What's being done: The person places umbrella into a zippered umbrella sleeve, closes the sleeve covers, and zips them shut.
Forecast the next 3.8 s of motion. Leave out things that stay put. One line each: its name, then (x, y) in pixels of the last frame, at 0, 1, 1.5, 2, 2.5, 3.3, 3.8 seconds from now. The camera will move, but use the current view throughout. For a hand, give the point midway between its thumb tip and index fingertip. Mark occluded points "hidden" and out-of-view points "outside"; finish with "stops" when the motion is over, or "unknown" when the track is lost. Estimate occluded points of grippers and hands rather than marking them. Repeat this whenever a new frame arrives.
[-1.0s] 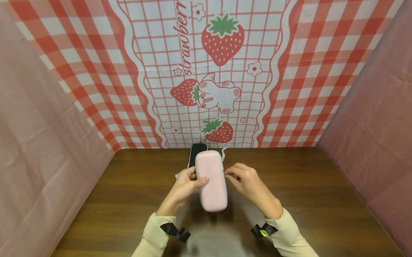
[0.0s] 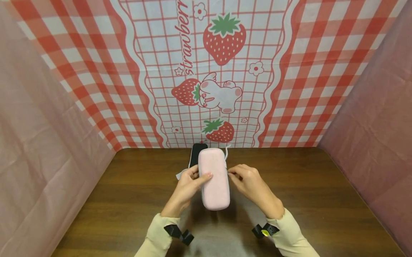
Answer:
pink zippered umbrella case: (214, 179) (209, 178) (208, 176) (206, 173) (202, 170) (202, 172) (199, 168)
left hand: (215, 170) (210, 167) (208, 166) (205, 164) (201, 161) (202, 164) (197, 161)
right hand: (232, 173) (230, 178) (230, 180) (228, 182) (227, 184) stops

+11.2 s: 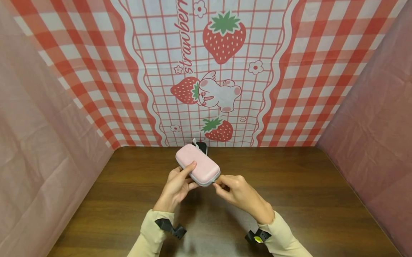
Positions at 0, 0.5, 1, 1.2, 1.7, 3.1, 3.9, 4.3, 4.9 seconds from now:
pink zippered umbrella case: (198, 165) (198, 165) (198, 165) (200, 166) (199, 165) (218, 167) (208, 188) (206, 191) (204, 192)
left hand: (198, 162) (198, 162) (200, 162) (201, 163) (201, 162) (225, 187) (215, 185) (214, 187) (211, 187)
right hand: (220, 186) (216, 187) (215, 190) (215, 192) (218, 187) (233, 165) (219, 179) (221, 177) (224, 176)

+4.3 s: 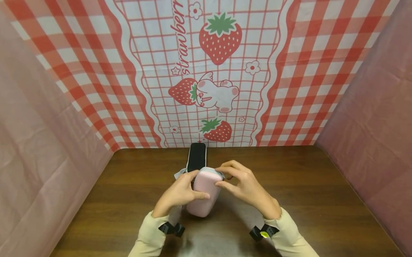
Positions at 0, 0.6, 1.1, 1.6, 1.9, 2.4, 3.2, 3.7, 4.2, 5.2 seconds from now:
left hand: (213, 187) (210, 188) (210, 187) (209, 184) (208, 182) (212, 182) (212, 181) (209, 182) (208, 180) (205, 176)
right hand: (219, 177) (223, 176) (225, 175) (228, 175) (227, 175) (229, 175) (227, 177) (226, 178) (225, 180) (224, 182)

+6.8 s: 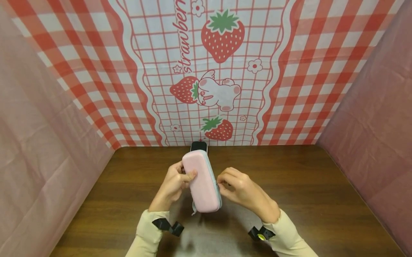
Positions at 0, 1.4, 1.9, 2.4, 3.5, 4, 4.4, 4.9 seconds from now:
pink zippered umbrella case: (202, 181) (197, 175) (194, 172) (192, 171) (198, 169) (196, 168) stops
left hand: (201, 167) (195, 161) (191, 159) (189, 157) (198, 163) stops

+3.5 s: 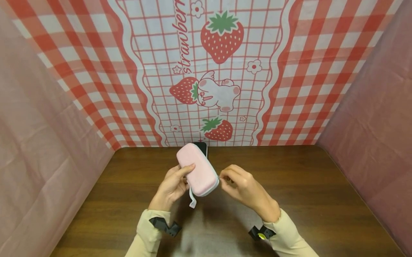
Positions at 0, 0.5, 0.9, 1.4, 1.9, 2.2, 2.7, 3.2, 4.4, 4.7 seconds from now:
pink zippered umbrella case: (198, 169) (195, 168) (195, 168) (195, 168) (194, 167) (193, 166) (195, 164) stops
right hand: (225, 178) (225, 179) (223, 181) (224, 181) (221, 184) (218, 187) (223, 180) stops

